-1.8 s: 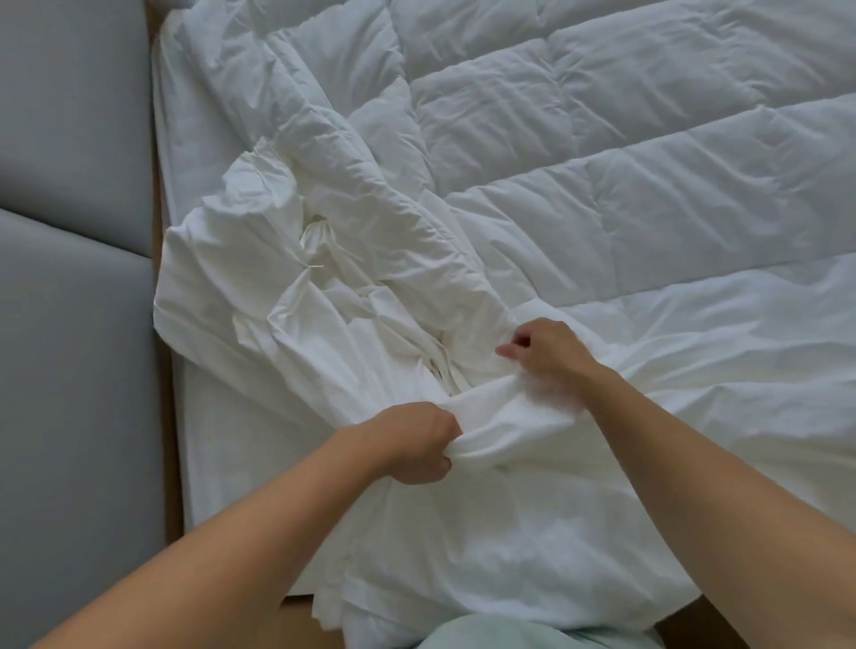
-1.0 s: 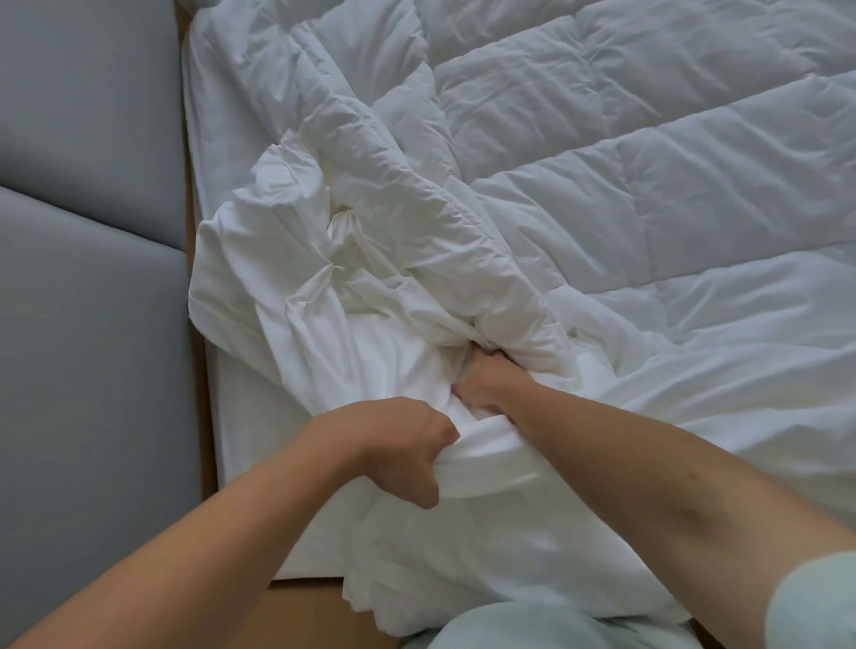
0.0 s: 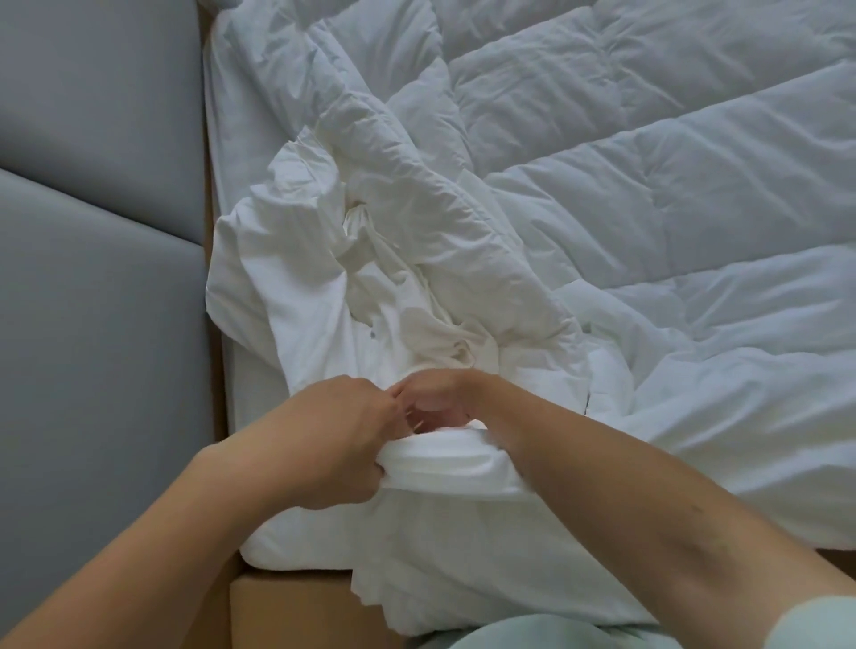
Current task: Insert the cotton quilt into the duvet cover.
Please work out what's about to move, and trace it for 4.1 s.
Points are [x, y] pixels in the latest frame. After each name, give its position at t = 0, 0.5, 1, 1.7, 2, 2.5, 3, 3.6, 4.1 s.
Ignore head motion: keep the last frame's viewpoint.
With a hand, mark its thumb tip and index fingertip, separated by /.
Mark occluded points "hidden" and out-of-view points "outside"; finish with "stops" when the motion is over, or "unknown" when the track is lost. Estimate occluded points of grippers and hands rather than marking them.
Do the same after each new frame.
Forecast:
white duvet cover: [461, 475] [509, 475] [529, 487] [448, 421] [404, 400] [385, 372] [380, 359] [380, 350] [326, 318]
white stitched cotton quilt: [609, 174] [611, 179] [602, 186] [573, 110] [550, 120] [517, 133] [517, 133] [464, 154] [455, 150]
left hand: [375, 448]/[384, 456] [481, 501]/[490, 408] [471, 493]/[484, 470] [325, 373]/[318, 366] [375, 243]/[356, 238] [358, 296]/[351, 297] [376, 302]/[375, 302] [319, 274]/[335, 246] [260, 245]/[248, 245]
right hand: [388, 428]/[371, 431] [523, 384]/[531, 357] [536, 332]/[545, 344] [529, 182]/[513, 198] unknown

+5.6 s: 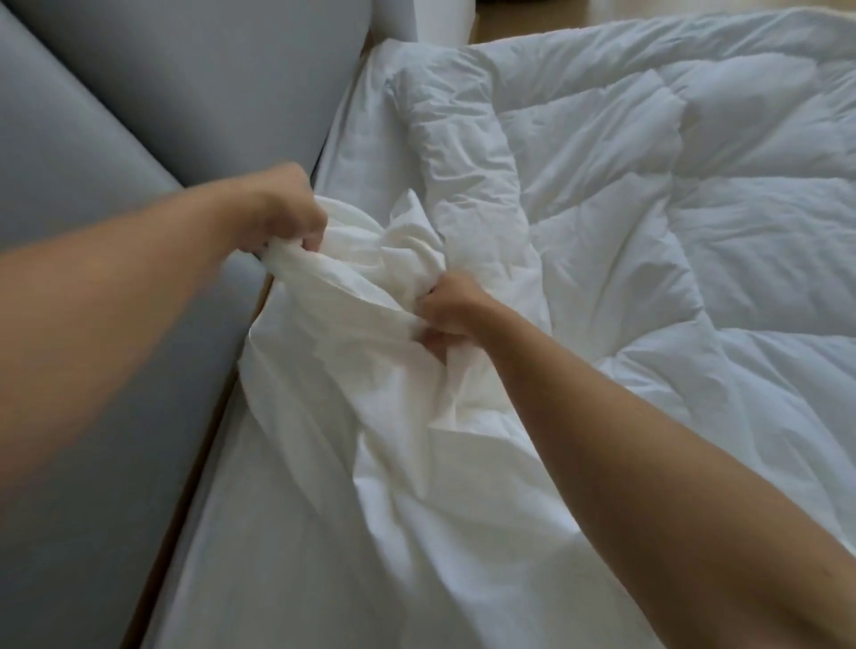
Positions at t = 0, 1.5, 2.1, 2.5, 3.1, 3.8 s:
white duvet cover: [415, 442] [499, 462] outside stops
left hand: [306, 261]/[310, 240] [463, 353]/[440, 335] outside unknown
right hand: [417, 308]/[420, 315] [574, 350]/[600, 370] outside unknown

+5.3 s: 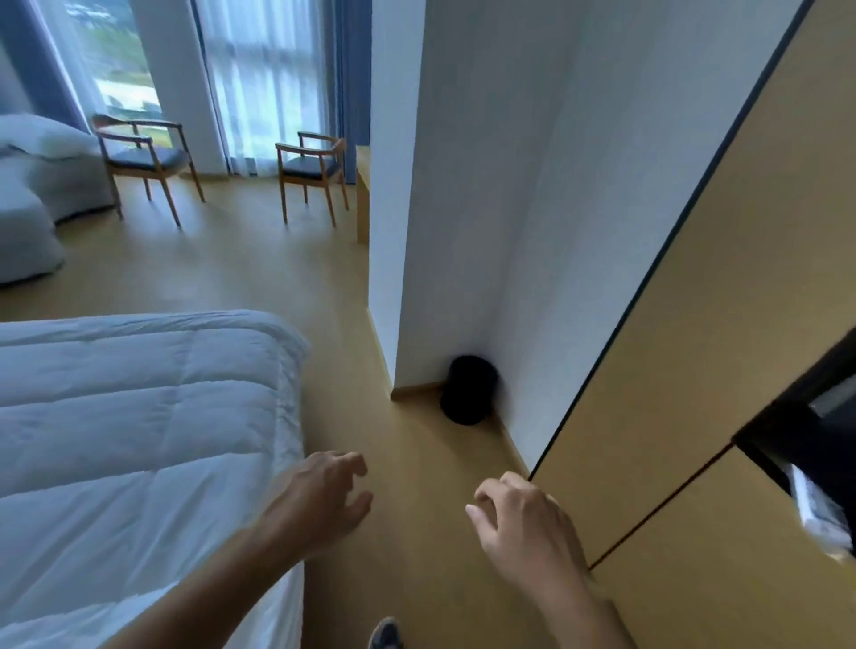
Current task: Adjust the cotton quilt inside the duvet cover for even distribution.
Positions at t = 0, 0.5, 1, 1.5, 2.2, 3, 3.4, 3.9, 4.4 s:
left hand: [379, 486]/[374, 467] [348, 295]/[341, 292] [331, 225]/[321, 224] [241, 178]/[230, 181] [149, 156]/[140, 159] outside outside outside outside
right hand: [465, 500]/[471, 496] [407, 293]/[410, 294] [356, 218]/[354, 220] [254, 169]/[251, 172] [159, 156]/[152, 156] outside outside outside outside

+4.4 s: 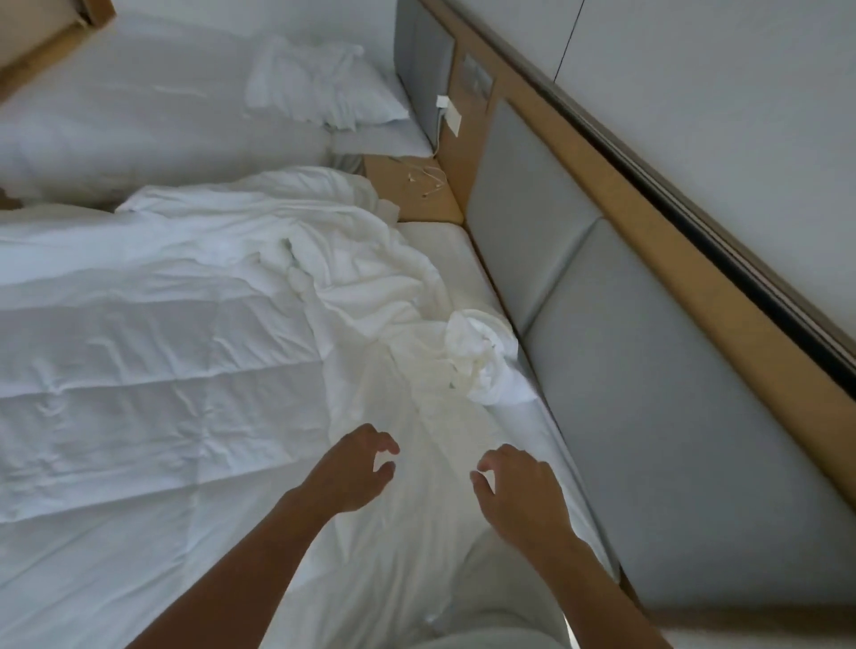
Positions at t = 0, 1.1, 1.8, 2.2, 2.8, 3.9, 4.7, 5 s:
white duvet cover: [328, 254] [381, 265] [388, 264] [386, 276] [379, 279] [388, 281] [440, 310] [433, 301]
left hand: [395, 463]/[399, 453] [482, 333]/[460, 350] [511, 377]/[492, 356] [469, 352]/[477, 348] [408, 331]/[417, 319] [437, 301]/[444, 288] [457, 282]/[461, 278] [464, 252]/[449, 263]
right hand: [473, 470]/[478, 467] [519, 393]/[523, 403] [517, 359]/[511, 358] [505, 390]/[502, 389] [517, 254]/[513, 261] [530, 358]/[522, 366] [615, 346]/[606, 336] [644, 271]/[649, 275]

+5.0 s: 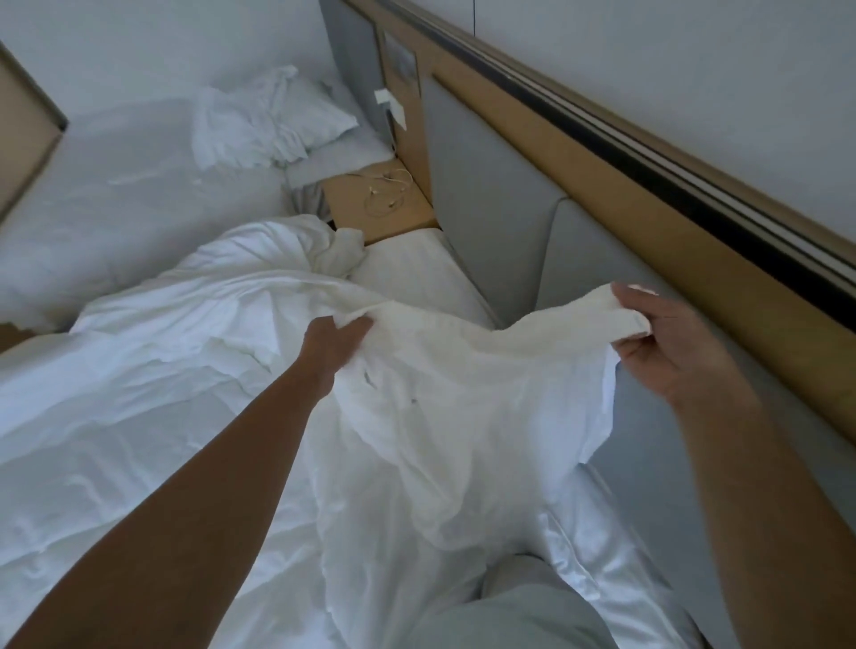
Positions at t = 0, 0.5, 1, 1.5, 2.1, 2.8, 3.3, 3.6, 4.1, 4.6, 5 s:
white duvet cover: [388, 355] [382, 362] [367, 345] [379, 326] [419, 325] [313, 336] [304, 330] [299, 346] [329, 352] [348, 349] [372, 341]
left hand: [373, 315]/[364, 329] [394, 330]/[381, 329] [480, 365]/[458, 379] [407, 349]/[393, 360] [367, 308]/[353, 325] [368, 364]/[378, 355] [334, 384]/[357, 373] [350, 369]/[371, 387] [382, 445]/[382, 428] [386, 389]/[391, 384] [384, 364]/[400, 362]
right hand: [614, 284]/[622, 290] [568, 253]/[573, 257] [451, 276]/[460, 251] [476, 529]/[467, 496] [627, 300]/[591, 320] [496, 414]/[494, 393] [326, 367]/[331, 369] [362, 399]/[363, 394] [378, 388]/[377, 390] [371, 364]/[372, 379] [398, 356]/[396, 370]

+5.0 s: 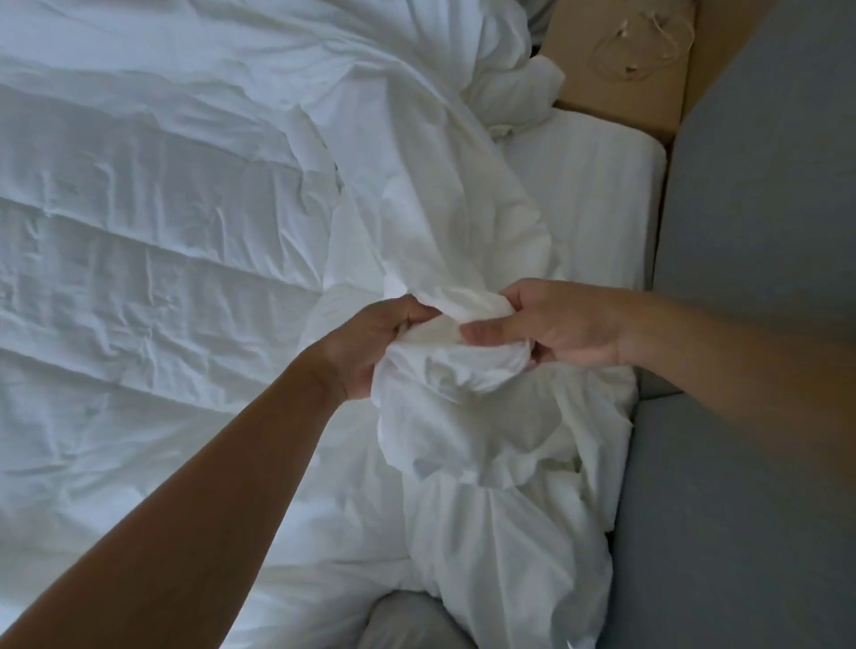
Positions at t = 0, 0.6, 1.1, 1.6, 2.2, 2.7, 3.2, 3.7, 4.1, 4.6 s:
white duvet cover: [455, 274] [465, 245] [480, 242] [491, 250] [475, 251] [469, 255] [470, 254] [471, 255] [465, 257] [463, 267]
left hand: [446, 320]/[474, 325] [436, 209]/[463, 236] [454, 261]/[468, 254] [477, 332]/[499, 297] [465, 279]/[481, 273] [448, 245]/[461, 254] [459, 266]/[475, 251] [477, 291]/[489, 273] [453, 263]/[468, 258] [453, 261]/[464, 251]
right hand: [469, 347]/[453, 349] [486, 228]/[450, 248] [477, 251]/[461, 264] [475, 243]/[461, 270] [476, 309]/[455, 288] [474, 270]/[485, 298] [483, 242]/[472, 246] [489, 246]/[480, 254] [481, 286]/[482, 290] [485, 308]/[461, 291]

